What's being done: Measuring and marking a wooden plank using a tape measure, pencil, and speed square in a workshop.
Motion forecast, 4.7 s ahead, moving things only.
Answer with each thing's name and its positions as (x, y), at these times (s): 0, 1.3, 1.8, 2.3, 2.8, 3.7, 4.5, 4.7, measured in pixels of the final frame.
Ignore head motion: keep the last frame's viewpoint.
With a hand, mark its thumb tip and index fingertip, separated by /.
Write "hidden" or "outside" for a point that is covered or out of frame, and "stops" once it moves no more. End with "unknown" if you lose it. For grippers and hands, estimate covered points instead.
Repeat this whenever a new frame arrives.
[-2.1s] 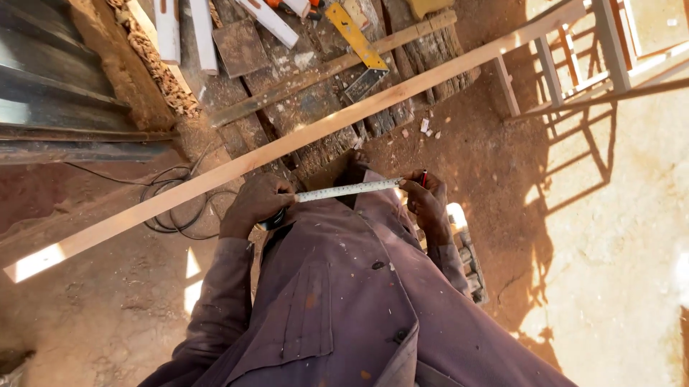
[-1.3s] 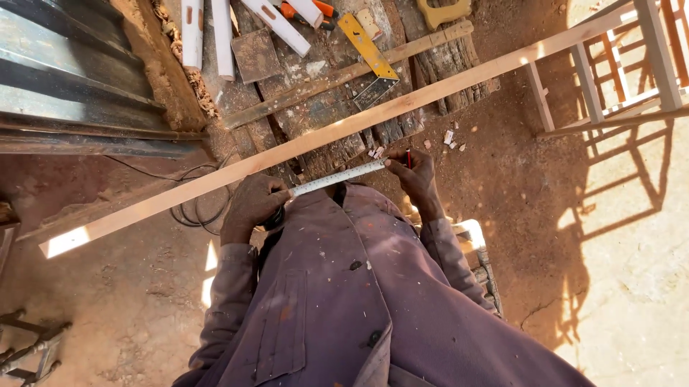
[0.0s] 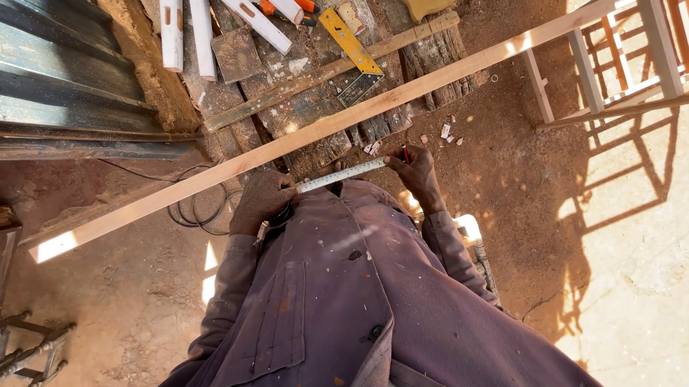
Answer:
black tape measure with white blade: (281, 212) (268, 178) (263, 175) (262, 174) (261, 172) (262, 175) (200, 200) (203, 199)
red pencil: (406, 155) (363, 98) (368, 97) (369, 98) (369, 99) (366, 100) stops
left hand: (293, 192)/(296, 197) (272, 154)/(271, 155) (272, 150)/(271, 151) (274, 150)/(273, 150) (275, 151)/(273, 151) (277, 153)/(272, 152) (209, 181)/(200, 182) (207, 180)/(200, 182)
right hand: (383, 159)/(387, 156) (351, 110)/(350, 108) (349, 111)/(351, 105) (345, 112)/(349, 107) stops

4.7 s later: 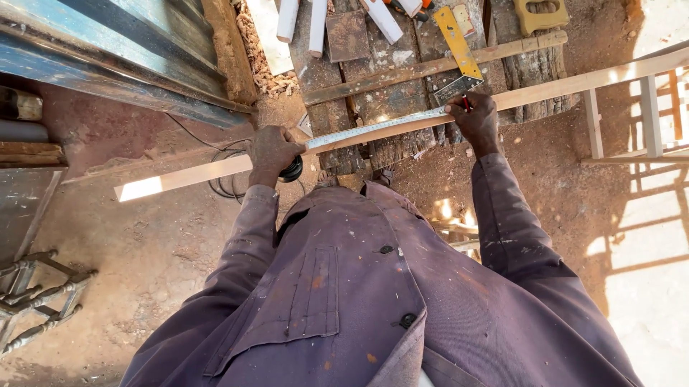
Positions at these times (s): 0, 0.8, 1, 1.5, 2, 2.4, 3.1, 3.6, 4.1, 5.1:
black tape measure with white blade: (292, 168) (299, 165) (298, 165) (287, 170) (287, 169) (290, 168) (286, 172) (281, 171) (306, 162) (314, 165)
red pencil: (467, 103) (467, 102) (467, 102) (467, 102) (465, 104) (465, 107) (461, 109) (465, 109) (497, 98) (502, 95)
left hand: (301, 150)/(295, 150) (304, 148)/(289, 142) (305, 149)/(287, 145) (290, 149)/(275, 151) (289, 148)/(273, 149) (287, 148)/(273, 148) (286, 150)/(276, 150) (289, 149)/(275, 151) (312, 154)/(304, 152) (320, 145)/(314, 146)
right hand: (445, 105)/(446, 101) (446, 105)/(447, 100) (446, 105)/(448, 101) (447, 105)/(448, 101) (448, 105)/(449, 102) (447, 104)/(447, 103) (442, 104)/(444, 102) (446, 105)/(447, 102) (473, 98)/(475, 94) (479, 95)/(481, 99)

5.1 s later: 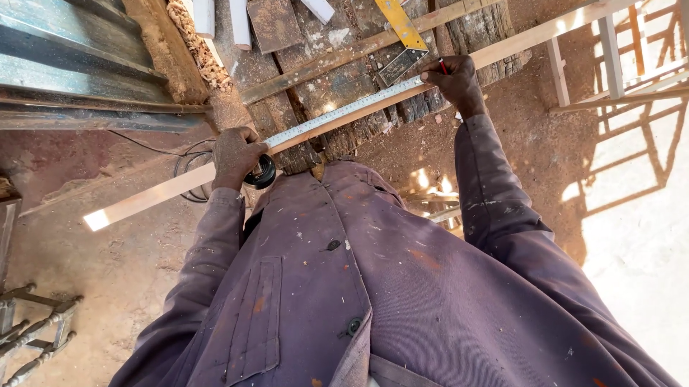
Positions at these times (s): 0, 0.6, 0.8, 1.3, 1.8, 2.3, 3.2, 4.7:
black tape measure with white blade: (261, 171) (264, 170) (264, 170) (266, 169) (266, 167) (265, 168) (263, 168) (200, 239)
red pencil: (444, 68) (446, 70) (454, 67) (362, 119) (300, 134) (289, 141) (291, 139) (401, 116)
long pale wooden plank: (364, 110) (378, 100) stops
left hand: (265, 147)/(258, 151) (262, 151)/(253, 149) (260, 151)/(253, 149) (262, 149)/(261, 148) (262, 146)/(262, 146) (264, 145)/(258, 145) (264, 148)/(258, 147) (220, 218)/(220, 216)
right hand: (420, 71)/(423, 75) (420, 73)/(420, 70) (431, 63)/(431, 72) (373, 90)/(347, 106) (284, 140)/(278, 138) (275, 143)/(271, 140) (276, 143)/(274, 140) (391, 106)/(381, 112)

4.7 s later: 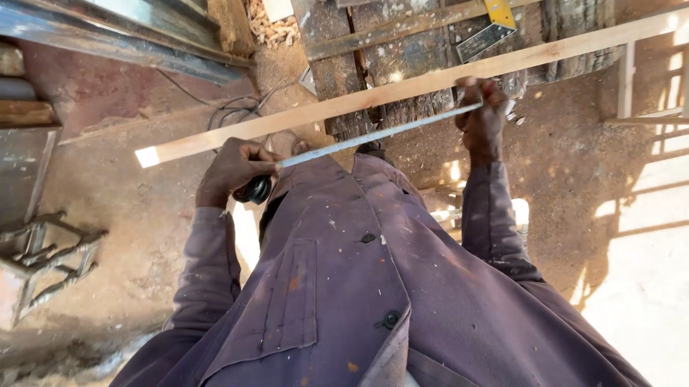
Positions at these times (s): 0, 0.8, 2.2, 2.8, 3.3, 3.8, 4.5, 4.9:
black tape measure with white blade: (254, 188) (139, 185) (138, 185) (162, 176) (168, 176) (162, 162) (165, 168) (170, 167)
red pencil: (481, 92) (349, 106) (337, 102) (338, 101) (338, 101) (337, 102) (336, 100) (343, 97)
long pale wooden plank: (431, 83) (431, 83) (426, 80) (431, 77) (431, 77) (435, 82) (437, 77) (442, 72)
left hand: (277, 170)/(276, 168) (161, 165)/(148, 170) (161, 166)/(145, 170) (166, 156)/(139, 152) (165, 152)/(127, 149) (165, 143)/(119, 130) (159, 147)/(156, 136) (165, 148)/(163, 136)
right hand: (474, 79)/(459, 85) (326, 103)/(332, 122) (312, 106)/(324, 118) (318, 105)/(324, 114) (320, 106)/(324, 113) (318, 105)/(323, 115) (318, 106)/(324, 114) (326, 104)/(329, 106)

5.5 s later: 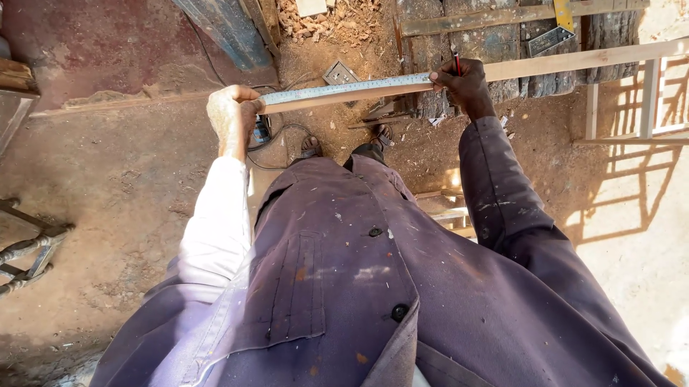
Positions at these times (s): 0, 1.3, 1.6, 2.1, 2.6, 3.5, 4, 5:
red pencil: (458, 65) (466, 67) (467, 66) (468, 67) (467, 67) (318, 89) (295, 97) (293, 98)
long pale wooden plank: (491, 72) (495, 67) (496, 65) (493, 65) (493, 64) (453, 70) stops
right hand: (430, 74)/(437, 78) (437, 74)/(437, 78) (436, 73)/(439, 79) (437, 73)/(436, 77) (435, 73)/(436, 79) (309, 84)/(303, 99) (282, 99)/(279, 98) (280, 98)/(276, 103)

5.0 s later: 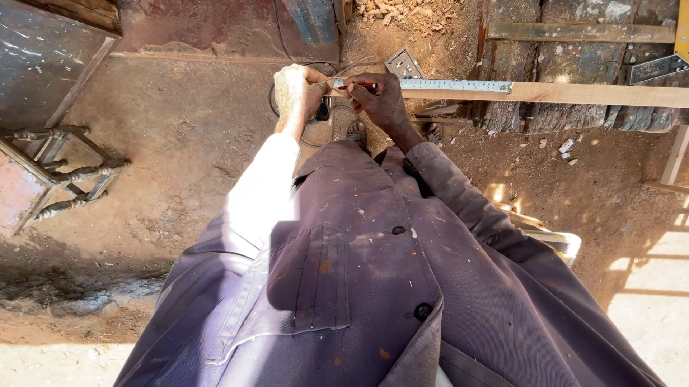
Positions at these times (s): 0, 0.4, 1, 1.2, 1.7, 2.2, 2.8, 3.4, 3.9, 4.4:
black tape measure with white blade: (322, 108) (323, 105) (306, 118) (304, 122) (378, 106) (475, 120) (540, 69) (602, 14) (595, 14) (595, 14)
red pencil: (360, 86) (363, 89) hidden hidden hidden hidden hidden hidden hidden (481, 113)
yellow try square with dark handle: (678, 48) (678, 48) (678, 48) (678, 48) (678, 48) (678, 48) (678, 48) (670, 30) outside (426, 73)
long pale wooden plank: (544, 92) (544, 92) (544, 92) (544, 92) (544, 92) (544, 92) (544, 92) (544, 92) (544, 92) (566, 80)
left hand: (330, 84)/(327, 83) (331, 81)/(328, 86) (297, 90)/(297, 79) (291, 93)/(287, 89) (368, 64)/(366, 69) (506, 76)/(498, 79) (641, 56)/(579, 48) (639, 29)/outside (498, 106)/(485, 100) (314, 100)/(308, 82)
right hand: (346, 84)/(341, 88) (348, 89)/(344, 96) (393, 104)/(386, 137) (379, 107)/(375, 128) (407, 118)/(379, 98) (492, 130)/(498, 118) (609, 68)/(609, 64) (660, 72)/(682, 68) outside (448, 105)/(450, 102)

